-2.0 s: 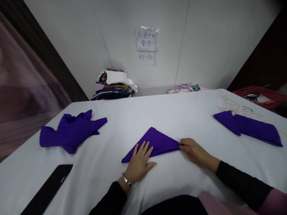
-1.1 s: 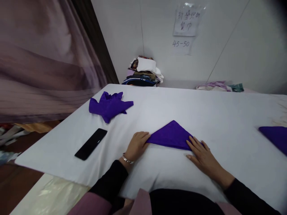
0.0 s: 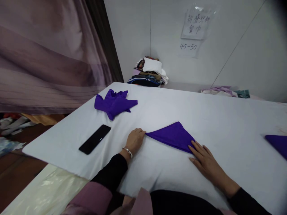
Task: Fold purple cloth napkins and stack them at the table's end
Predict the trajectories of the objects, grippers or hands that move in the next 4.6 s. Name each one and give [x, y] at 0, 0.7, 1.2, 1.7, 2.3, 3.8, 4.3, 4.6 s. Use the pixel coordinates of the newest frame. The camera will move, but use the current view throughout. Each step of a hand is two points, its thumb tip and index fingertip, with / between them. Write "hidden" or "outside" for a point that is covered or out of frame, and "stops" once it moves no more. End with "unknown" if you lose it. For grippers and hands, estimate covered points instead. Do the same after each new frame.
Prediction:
right hand: [191, 159]/[188, 146] [189, 157]/[184, 143] [148, 136]/[147, 136] [149, 135]/[147, 136] [148, 136]/[146, 137] [148, 136]/[147, 137] [149, 137]/[146, 133] [167, 149]/[165, 137]

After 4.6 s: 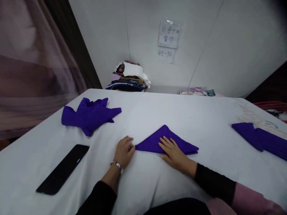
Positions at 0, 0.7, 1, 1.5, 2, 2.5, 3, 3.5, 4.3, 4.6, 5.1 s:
purple cloth napkin: [162, 140] [164, 142] [164, 142] [165, 141] [166, 142] [165, 142] [167, 141] [164, 139] [166, 139] [169, 143] [168, 150]
left hand: [133, 147]/[133, 150] [132, 147]/[134, 144] [134, 150]/[147, 140] [153, 151]/[147, 137] [170, 157]/[164, 138] [150, 148]/[143, 135] [161, 152]/[160, 139] [175, 154]/[179, 146] [173, 151]/[180, 148] [174, 158]/[183, 155] [176, 168]/[175, 165]
right hand: [161, 157]/[157, 144] [185, 161]/[181, 146] unknown

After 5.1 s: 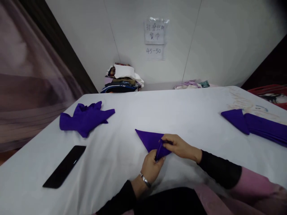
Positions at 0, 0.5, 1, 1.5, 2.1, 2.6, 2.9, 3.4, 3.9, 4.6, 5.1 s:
left hand: [163, 158]/[163, 155] [152, 153]/[142, 139] [150, 153]/[145, 139] [150, 154]/[149, 145] [152, 150]/[147, 140] [152, 154]/[153, 153] [144, 145]/[144, 148] [143, 141]/[142, 143] [142, 140]/[142, 143] [141, 141]/[142, 144] [139, 138]/[140, 141]
right hand: [165, 145]/[160, 145] [145, 133]/[143, 135] [141, 131]/[141, 133] [140, 132]/[141, 133] [140, 132]/[141, 133] [140, 131]/[141, 132] [140, 131]/[141, 132] [144, 130]/[143, 128] [145, 138]/[147, 140] [144, 138]/[144, 139] [142, 139]/[142, 142]

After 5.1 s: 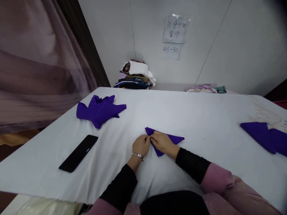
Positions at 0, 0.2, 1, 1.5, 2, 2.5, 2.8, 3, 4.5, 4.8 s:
purple cloth napkin: [163, 141] [164, 141] [161, 141] [167, 131] [164, 141] [162, 140] stops
left hand: [148, 137]/[149, 140] [149, 133]/[147, 135] [151, 131]/[148, 130] [150, 136]/[156, 135] [152, 149]/[153, 146] [150, 145]/[148, 139] [149, 149]/[144, 142] [150, 148]/[146, 142] [147, 144]/[148, 145] [145, 143]/[147, 143]
right hand: [152, 139]/[151, 141] [151, 140]/[150, 142] [173, 142]/[171, 138] [185, 138]/[179, 137] [178, 148]/[174, 145] [167, 146]/[165, 140] [164, 143]/[160, 139] [166, 140]/[161, 137] [166, 144]/[160, 141] [163, 150]/[158, 144]

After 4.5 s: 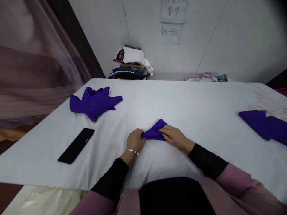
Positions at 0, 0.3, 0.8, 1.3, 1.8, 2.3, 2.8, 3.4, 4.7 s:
purple cloth napkin: [157, 131] [158, 131] [158, 131] [161, 132] [163, 133] [163, 134] [162, 134] [163, 135] [163, 127]
left hand: [145, 135]/[145, 136] [142, 134]/[144, 134] [146, 137]/[144, 139] [144, 136]/[143, 141] [159, 123]/[159, 122] [161, 123]/[161, 122] [161, 121]/[161, 125] [161, 120]/[162, 126] [162, 124]/[161, 120]
right hand: [163, 134]/[157, 131] [160, 140]/[155, 135] [159, 140]/[155, 134] [163, 123]/[160, 118] [163, 124]/[160, 116] [164, 123]/[161, 116] [164, 124]/[160, 115] [163, 124]/[160, 114] [166, 123]/[163, 119]

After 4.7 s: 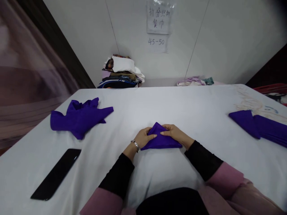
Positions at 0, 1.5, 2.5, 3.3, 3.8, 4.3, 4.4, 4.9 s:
purple cloth napkin: [159, 138] [163, 132] [154, 131] [154, 129] [154, 130] [154, 130] [153, 131] [151, 128]
left hand: [157, 135]/[156, 130] [158, 131]/[154, 126] [148, 131]/[142, 123] [148, 132]/[146, 124] [147, 132]/[146, 124] [146, 131]/[145, 124] [146, 131]/[145, 124] [145, 131]/[143, 123]
right hand: [161, 134]/[158, 129] [164, 127]/[162, 122] [163, 135]/[159, 132] [161, 152]/[160, 142] [166, 148]/[163, 146] [165, 153]/[163, 156] [164, 147]/[159, 146] [150, 155]/[150, 136]

